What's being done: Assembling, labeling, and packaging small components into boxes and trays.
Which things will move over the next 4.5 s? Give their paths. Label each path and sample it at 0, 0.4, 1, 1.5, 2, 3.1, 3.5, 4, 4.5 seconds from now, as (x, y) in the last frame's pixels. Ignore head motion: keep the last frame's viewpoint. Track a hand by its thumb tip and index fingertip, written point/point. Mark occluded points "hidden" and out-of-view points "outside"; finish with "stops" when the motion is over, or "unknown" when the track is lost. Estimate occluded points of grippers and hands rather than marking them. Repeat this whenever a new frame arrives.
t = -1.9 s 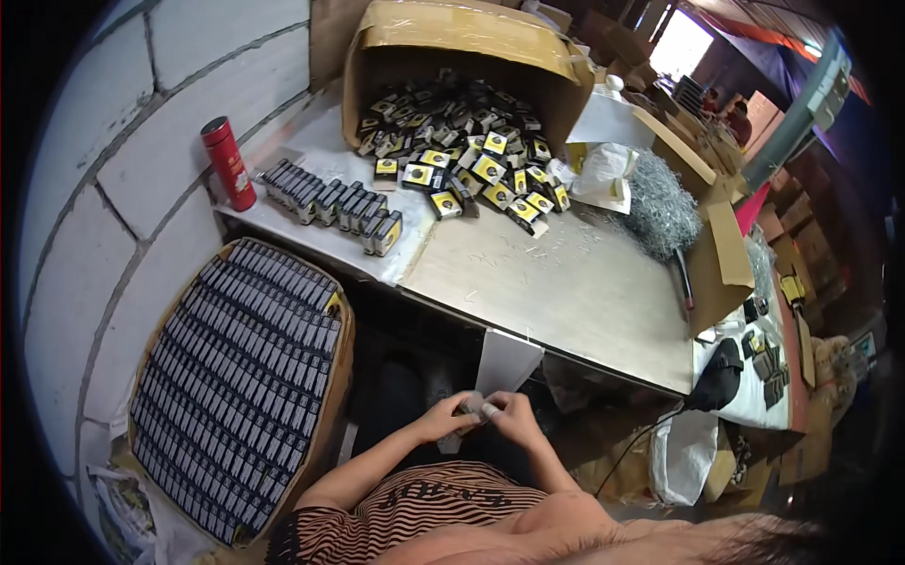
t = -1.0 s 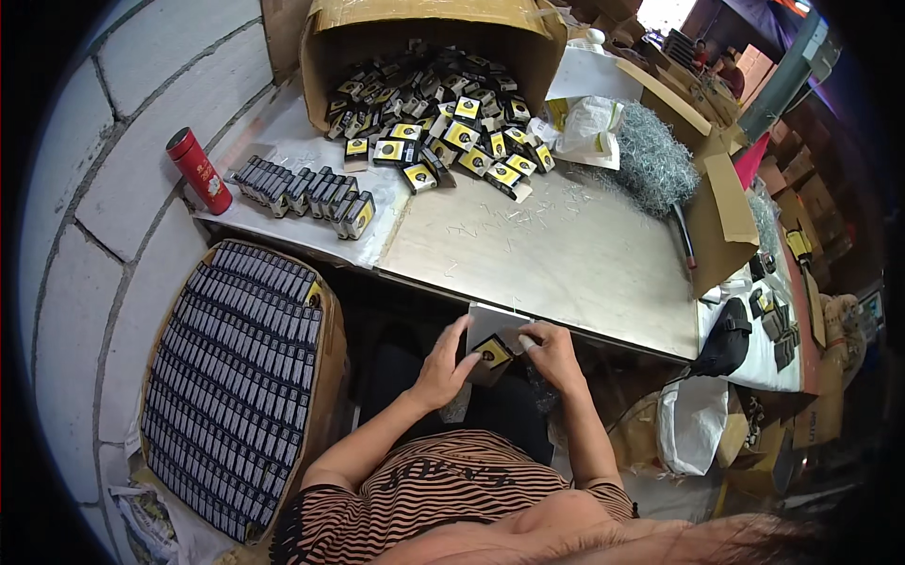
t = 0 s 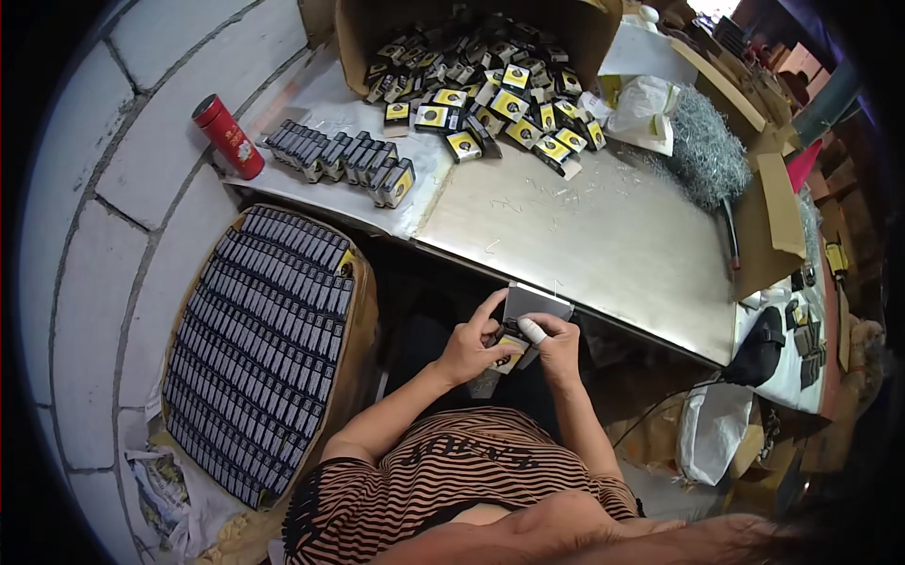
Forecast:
small black and yellow box: (508, 350) (508, 344) (491, 291) (410, 179) stops
small black and yellow box: (462, 145) (462, 145) (462, 145) (464, 156) (498, 188) (501, 382) (491, 381) (507, 398) (495, 376)
small black and yellow box: (594, 134) (594, 134) (594, 134) (587, 140) (561, 180) stops
left hand: (517, 350)/(500, 288) (514, 325)/(502, 280) (493, 278)/(491, 262) (469, 145)/(447, 147) (512, 178)/(502, 168) (491, 390)/(505, 365) (495, 385)/(503, 369) (502, 409)/(499, 372) (499, 372)/(486, 332)
right hand: (521, 325)/(518, 321) (515, 315)/(509, 302) (526, 291)/(522, 276) (588, 161)/(598, 151) (565, 234)/(580, 210) (549, 335)/(539, 304) (509, 379)/(499, 364) (531, 369)/(508, 338) (506, 352)/(501, 345)

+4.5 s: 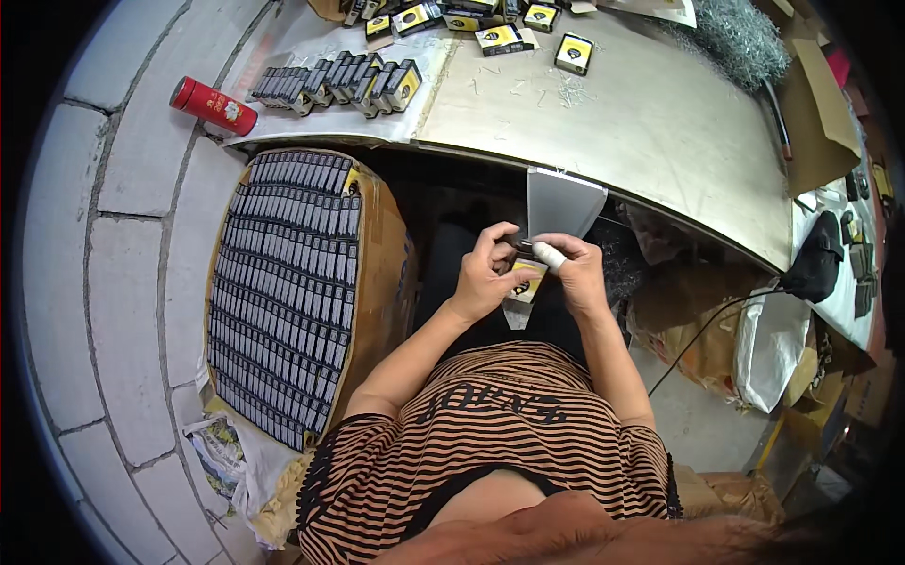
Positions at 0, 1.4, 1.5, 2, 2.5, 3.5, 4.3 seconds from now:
small black and yellow box: (526, 278) hidden hidden (414, 98) stops
small black and yellow box: (573, 54) (540, 4) (535, 32) (477, 244) (541, 287) (523, 277) (540, 260)
left hand: (535, 273)/(515, 230) (562, 18)/outside (560, 37)/(544, 19) (490, 235)/(490, 215) (538, 293)/(548, 270) (527, 284)/(531, 239) (549, 284)/(537, 242)
right hand: (538, 250)/(533, 243) (674, 69)/(675, 53) (662, 59)/(667, 44) (597, 111)/(595, 93) (578, 222)/(562, 182) (545, 269)/(537, 257) (566, 210)/(533, 199)

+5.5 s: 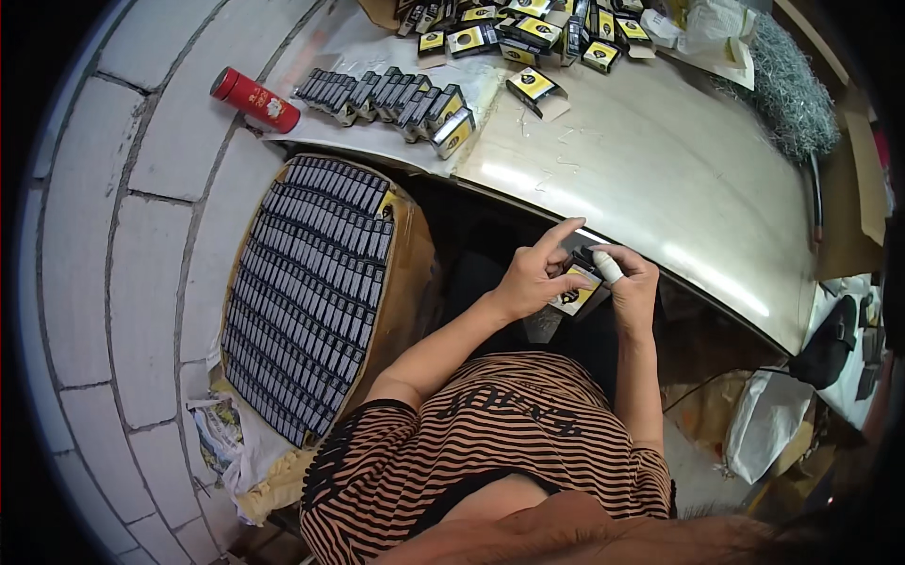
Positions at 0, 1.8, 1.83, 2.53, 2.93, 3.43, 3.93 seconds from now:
small black and yellow box: (574, 288) (457, 133) (457, 133) (457, 133) hidden hidden hidden
crumpled white printed bag: (714, 38) (714, 38) (714, 38) (714, 38) (714, 38) (716, 46) (689, 99)
dark hand tool with red-tipped handle: (816, 198) (816, 198) (816, 198) (816, 198) (819, 189) (808, 188) (784, 272)
tangled clump of metal pins: (789, 93) (789, 93) (789, 93) (789, 93) (789, 93) (789, 74) (782, 92)
left hand: (583, 286)/(576, 219) (407, 103)/(379, 102) (408, 100)/(381, 100) (433, 230)/(447, 220) (584, 106)/(584, 100) (724, 38)/(698, 14) (686, 102)/(662, 58)
right hand: (594, 258)/(591, 251) (533, 209)/(522, 192) (527, 221)/(517, 203) (771, 347)/(771, 329) (814, 199)/(822, 201) (800, 203)/(811, 200) (772, 298)/(779, 298)

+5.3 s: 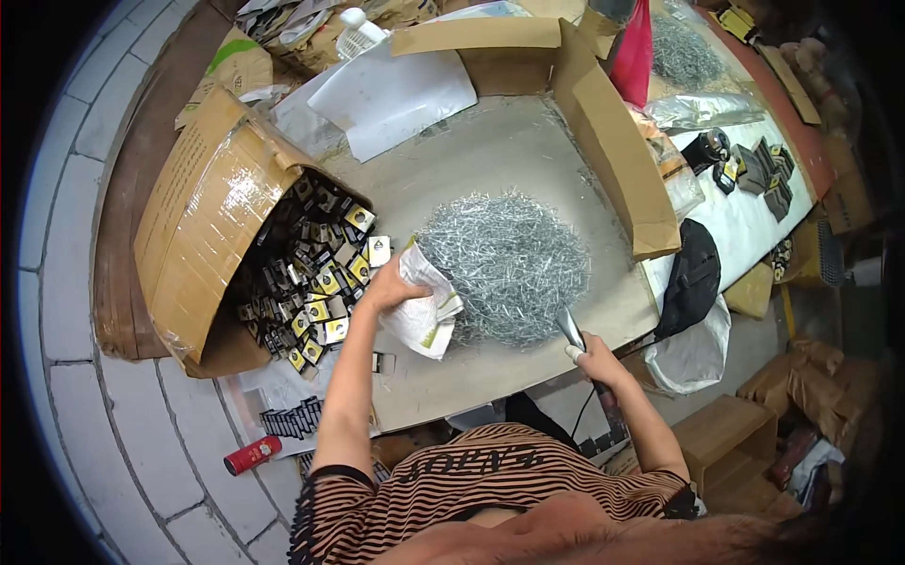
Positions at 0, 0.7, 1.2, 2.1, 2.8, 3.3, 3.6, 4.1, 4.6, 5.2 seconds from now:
crumpled white printed bag: (421, 304) (428, 320) (295, 202) (261, 200) (257, 217) (246, 266) (115, 247) (319, 101) (404, 163) (408, 144)
dark hand tool with red-tipped handle: (577, 339) (568, 353) (494, 320) (483, 321) (486, 318) (493, 338) (546, 275) (572, 188) (583, 151) (583, 151)
tangled clump of metal pins: (502, 268) (509, 271) (426, 214) (420, 217) (427, 214) (409, 249) (348, 149) (470, 79) (479, 137) (489, 133)
left hand: (431, 297)/(421, 253) (415, 308)/(400, 279) (251, 238)/(286, 148) (223, 201)/(251, 115) (216, 214)/(238, 120) (217, 266)/(231, 170) unknown
right hand: (569, 349)/(578, 349) (552, 364)/(559, 369) (482, 328)/(484, 336) (464, 322)/(473, 335) (467, 319)/(474, 332) (474, 329)/(478, 340) (508, 278)/(515, 264) (543, 172)/(555, 172) (550, 174)/(556, 150) (534, 195)/(523, 188)

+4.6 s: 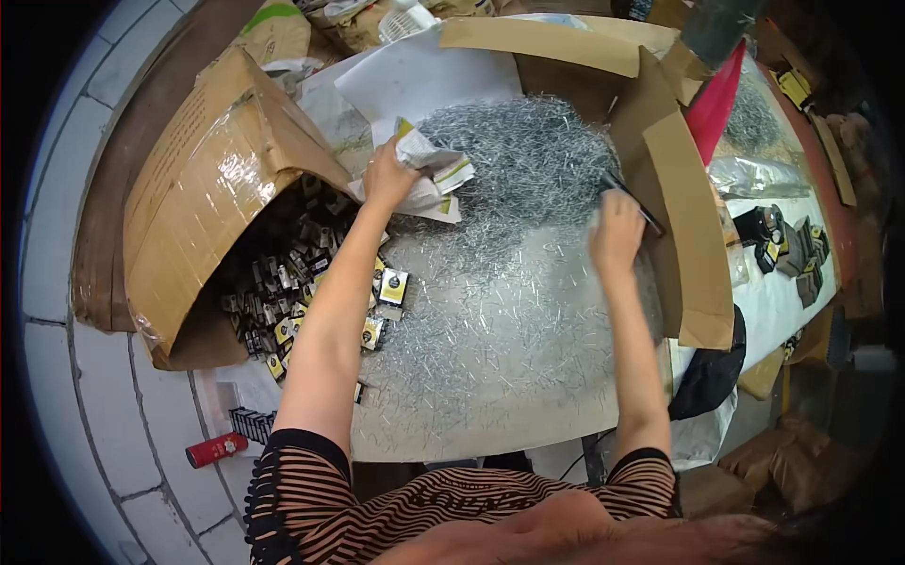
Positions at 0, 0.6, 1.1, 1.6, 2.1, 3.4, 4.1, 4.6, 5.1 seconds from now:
small black and yellow box: (392, 287) (392, 287) (392, 287) (392, 287) (396, 287) (454, 480) (475, 484) (466, 485) (445, 502)
crumpled white printed bag: (427, 177) (437, 158) (428, 162) stops
left hand: (431, 171)/(401, 137) (418, 156)/(393, 112) (424, 163)/(400, 121) (396, 225)/(390, 202) (411, 292)/(387, 254) (456, 479)/(451, 463) (472, 483)/(477, 463) (478, 477)/(479, 457) (446, 498)/(434, 482)
right hand: (593, 223)/(606, 198) (571, 244)/(559, 232) (516, 214)/(498, 203) (523, 213)/(515, 172) (578, 328)/(575, 297) (446, 418)/(449, 393) (472, 458)/(451, 441) (478, 484)/(465, 479) (471, 499)/(464, 487)

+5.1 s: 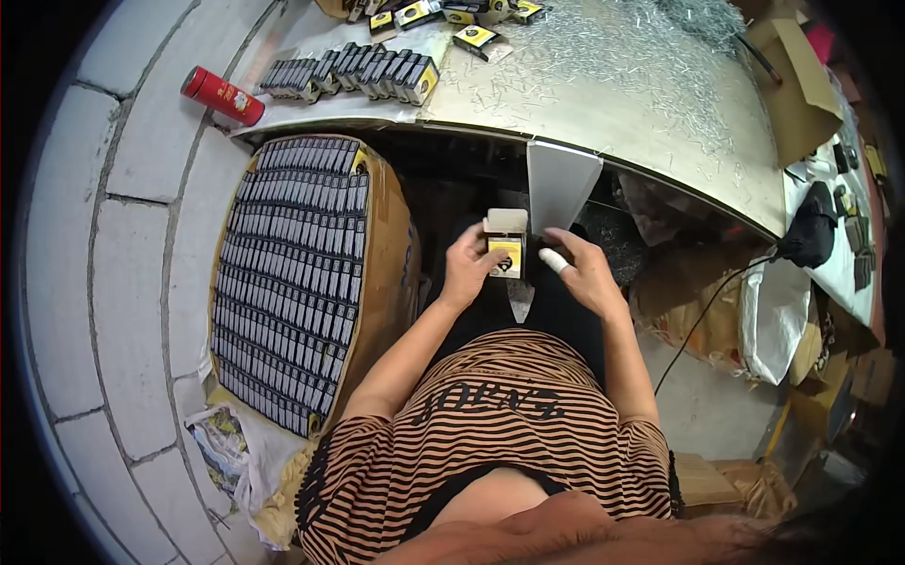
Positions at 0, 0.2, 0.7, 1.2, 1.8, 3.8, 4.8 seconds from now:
small black and yellow box: (505, 253) (511, 269) (506, 255) (522, 226) (515, 161) (437, 83) (437, 83)
small black and yellow box: (478, 41) (478, 41) (478, 41) (478, 41) (478, 41) (530, 258) (527, 236)
left hand: (506, 251)/(498, 222) (515, 282)/(499, 235) (517, 249)/(502, 211) (531, 224)/(501, 164) (521, 139)/(517, 126) (534, 266)/(531, 240) (536, 229)/(510, 180)
right hand: (553, 253)/(549, 231) (539, 227)/(512, 202) (521, 229)/(511, 221) (537, 201)/(532, 199) (534, 133)/(517, 133) (585, 234)/(575, 218) (537, 210)/(528, 202)

